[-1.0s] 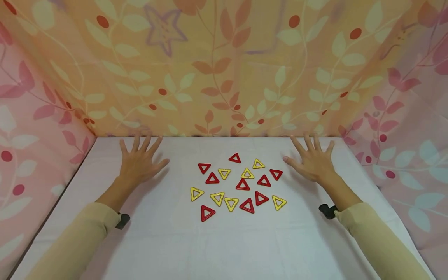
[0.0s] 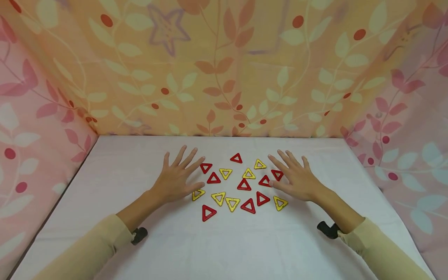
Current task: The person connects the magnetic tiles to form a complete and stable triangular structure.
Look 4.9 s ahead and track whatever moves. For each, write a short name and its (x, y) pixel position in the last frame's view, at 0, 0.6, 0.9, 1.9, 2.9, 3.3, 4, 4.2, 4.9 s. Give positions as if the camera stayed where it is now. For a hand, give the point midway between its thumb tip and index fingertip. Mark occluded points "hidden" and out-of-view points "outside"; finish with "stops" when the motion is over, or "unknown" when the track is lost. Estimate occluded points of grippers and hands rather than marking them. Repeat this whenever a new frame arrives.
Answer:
left hand: (202, 172) (217, 183) (222, 191) (231, 204) (232, 203) (234, 203) (236, 203) (236, 203) (237, 196)
right hand: (269, 170) (258, 190) (253, 196) (250, 207) (249, 210) stops

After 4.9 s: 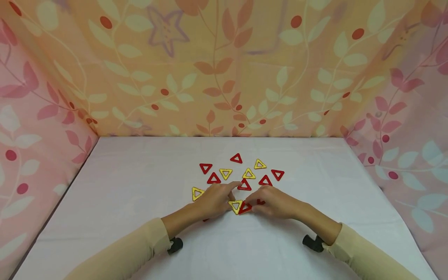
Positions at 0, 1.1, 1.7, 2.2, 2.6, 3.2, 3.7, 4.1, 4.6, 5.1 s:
red triangular magnetic tile: (206, 220) (206, 220) (206, 220) (206, 220) (208, 213) (212, 214) (220, 215) (222, 216) (226, 214) (226, 213)
left hand: (237, 196) (237, 196) (234, 196) (218, 197) (210, 207) (213, 210) (220, 211) (222, 213) (226, 212) (226, 211)

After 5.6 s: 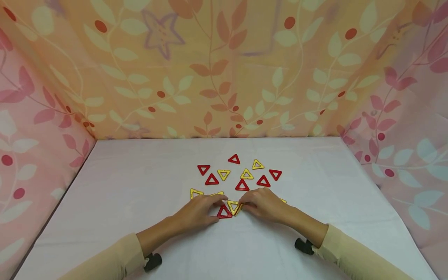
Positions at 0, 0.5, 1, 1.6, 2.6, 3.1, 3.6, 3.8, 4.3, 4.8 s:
red triangular magnetic tile: (224, 212) (225, 211) (225, 208) (228, 207) (232, 208) stops
left hand: (224, 211) (224, 209) (225, 204) (229, 199) (237, 199) (237, 204) stops

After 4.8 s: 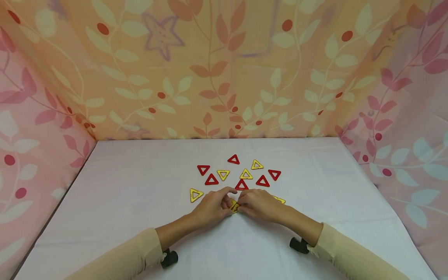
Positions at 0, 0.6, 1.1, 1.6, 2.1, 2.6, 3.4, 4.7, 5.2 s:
red triangular magnetic tile: hidden (259, 199) (259, 199) (258, 201) (252, 203) (245, 204) (242, 205) (238, 205) (237, 206)
right hand: (237, 211) (249, 203) (261, 199) (258, 201) (250, 203) (243, 205) (240, 204) (235, 207) (234, 208)

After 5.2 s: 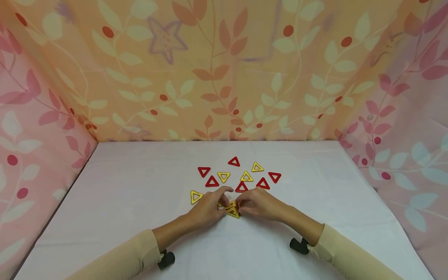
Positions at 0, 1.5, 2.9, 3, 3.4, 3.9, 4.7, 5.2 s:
yellow triangular magnetic tile: (234, 210) (233, 211) (235, 232) stops
red triangular magnetic tile: (233, 205) (232, 206) (234, 226) stops
red triangular magnetic tile: (232, 212) (232, 213) (233, 234) stops
red triangular magnetic tile: (238, 208) (237, 210) (240, 232) stops
left hand: (230, 203) (231, 205) (233, 222) (233, 223) (232, 225) (224, 206) (221, 195) (220, 194)
right hand: (235, 210) (234, 212) (238, 229) (238, 230) (237, 232) (243, 207) (241, 191) (240, 195)

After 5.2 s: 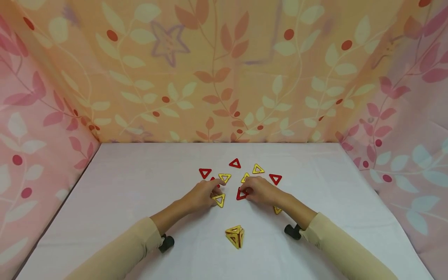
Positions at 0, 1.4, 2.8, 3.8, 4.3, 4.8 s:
yellow triangular magnetic tile: (220, 200) (227, 200) (228, 199) (231, 199) stops
red triangular magnetic tile: (242, 194) (236, 202) stops
left hand: (221, 196) (229, 197) (230, 195) (234, 194) stops

